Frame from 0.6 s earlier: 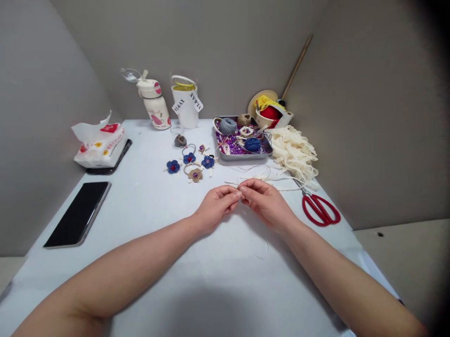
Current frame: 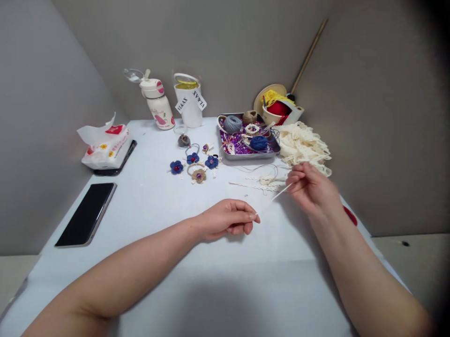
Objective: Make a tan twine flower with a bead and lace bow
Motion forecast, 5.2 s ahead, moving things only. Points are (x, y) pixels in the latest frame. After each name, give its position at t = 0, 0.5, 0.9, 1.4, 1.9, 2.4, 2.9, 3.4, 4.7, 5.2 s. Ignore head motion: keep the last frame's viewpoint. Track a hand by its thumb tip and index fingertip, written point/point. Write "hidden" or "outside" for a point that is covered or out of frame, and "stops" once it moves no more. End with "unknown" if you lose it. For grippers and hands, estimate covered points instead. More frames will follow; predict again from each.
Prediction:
tan twine flower with bead: (199, 175) (199, 175) (199, 175) (199, 175) (199, 176) (214, 171) (243, 189) (244, 192) (246, 195) (234, 182)
thin white lace strand: (273, 199) (304, 187) (307, 186) (269, 185) hidden hidden hidden hidden hidden hidden
left hand: (258, 218)/(258, 223) (252, 216)/(251, 220) (252, 226)/(250, 228) (197, 167)/(201, 165) (204, 177)/(202, 172) (219, 178)/(216, 174) (249, 195)/(239, 191) (249, 197)/(238, 194) (252, 198)/(248, 193) (235, 176)/(230, 175)
right hand: (298, 161)/(304, 167) (329, 156)/(337, 165) (333, 156)/(344, 170) (273, 176)/(276, 179) (258, 189)/(258, 192) (253, 196)/(249, 196) (250, 194)/(252, 194) (251, 193)/(249, 196) (252, 195)/(253, 201) (253, 196)/(250, 196)

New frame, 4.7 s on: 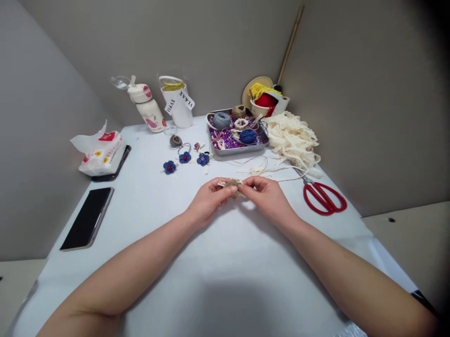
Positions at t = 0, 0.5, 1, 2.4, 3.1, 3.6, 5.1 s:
tan twine flower with bead: (233, 186) (220, 175) hidden (201, 134) stops
thin white lace strand: hidden hidden hidden hidden (233, 180) (229, 179) (244, 184)
left hand: (238, 189)/(235, 185) (220, 169)/(217, 169) (201, 128)/(199, 127) (190, 130)/(193, 125) (220, 184)/(227, 183) (221, 184)/(225, 179) (241, 194)/(238, 201)
right hand: (239, 186)/(242, 192) (238, 187)/(238, 187) (237, 193)/(236, 196) (242, 191)/(240, 195) (241, 186)/(240, 187) (239, 182)/(237, 185) (251, 169)/(254, 173)

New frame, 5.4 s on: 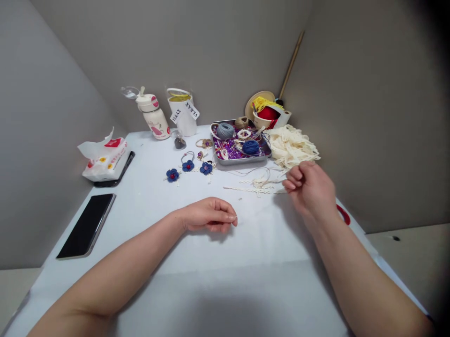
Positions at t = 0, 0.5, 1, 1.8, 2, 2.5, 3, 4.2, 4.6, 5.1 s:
thin white lace strand: (274, 195) (291, 185) (294, 180) (230, 231) (228, 230) (227, 227) (235, 213) (253, 202) (250, 204) (249, 198)
left hand: (237, 220)/(235, 225) (231, 217)/(231, 221) (231, 223)/(229, 226) (220, 231)/(218, 235) (219, 229)/(217, 233) (219, 227)/(217, 230) (217, 230)/(215, 233) (212, 235)/(208, 240) (208, 234)/(205, 240) (202, 227)/(200, 234)
right hand: (293, 167)/(306, 174) (309, 164)/(320, 168) (317, 165)/(318, 164) (288, 171)/(291, 171) (265, 206)/(264, 208) (263, 215)/(263, 221) (270, 187)/(266, 181) (302, 160)/(305, 167) (302, 163)/(304, 168) (313, 158)/(315, 166)

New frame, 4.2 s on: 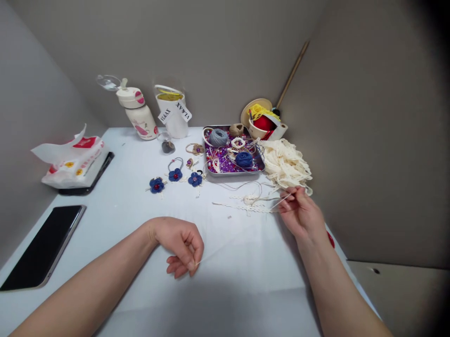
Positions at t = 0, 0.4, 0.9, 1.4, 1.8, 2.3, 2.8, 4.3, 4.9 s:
thin white lace strand: (243, 229) (239, 231) (239, 226) (222, 236) (226, 239) (225, 235) (227, 232) (228, 229) (236, 228)
left hand: (195, 271)/(191, 276) (191, 272)/(187, 276) (184, 265)/(182, 269) (212, 247)/(210, 251) (229, 245)/(225, 250) (227, 239)/(225, 244) (225, 238)/(225, 241) (224, 235)/(217, 242) (223, 246)/(229, 254)
right hand: (296, 185)/(297, 190) (295, 186)/(296, 190) (307, 183)/(307, 190) (293, 194)/(291, 199) (230, 238)/(221, 227) (229, 233)/(226, 238) (234, 225)/(233, 231) (236, 224)/(236, 232) (245, 216)/(244, 224)

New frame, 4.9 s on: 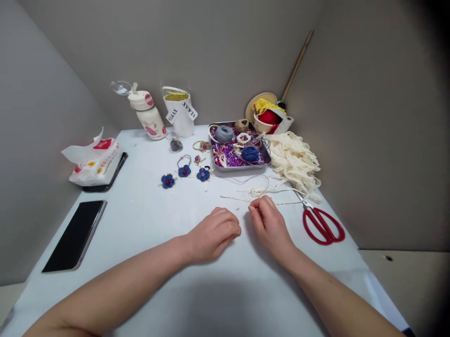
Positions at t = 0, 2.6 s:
left hand: (232, 233)/(238, 240) (229, 218)/(236, 211)
right hand: (252, 207)/(252, 214) (348, 194)/(341, 175)

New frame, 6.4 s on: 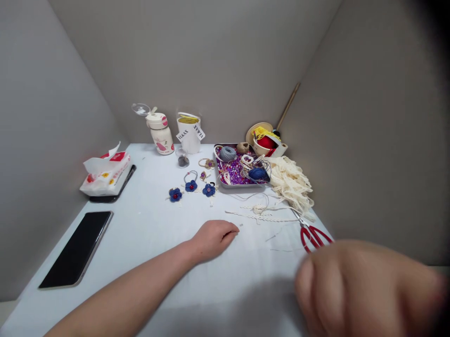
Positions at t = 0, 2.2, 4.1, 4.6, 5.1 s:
gray-blue twine ball: (227, 154) (254, 334) hidden hidden outside
left hand: (234, 234)/(239, 235) (236, 233)/(241, 229) (243, 207)/(242, 209) (246, 132)/(244, 138) (235, 212)/(226, 227)

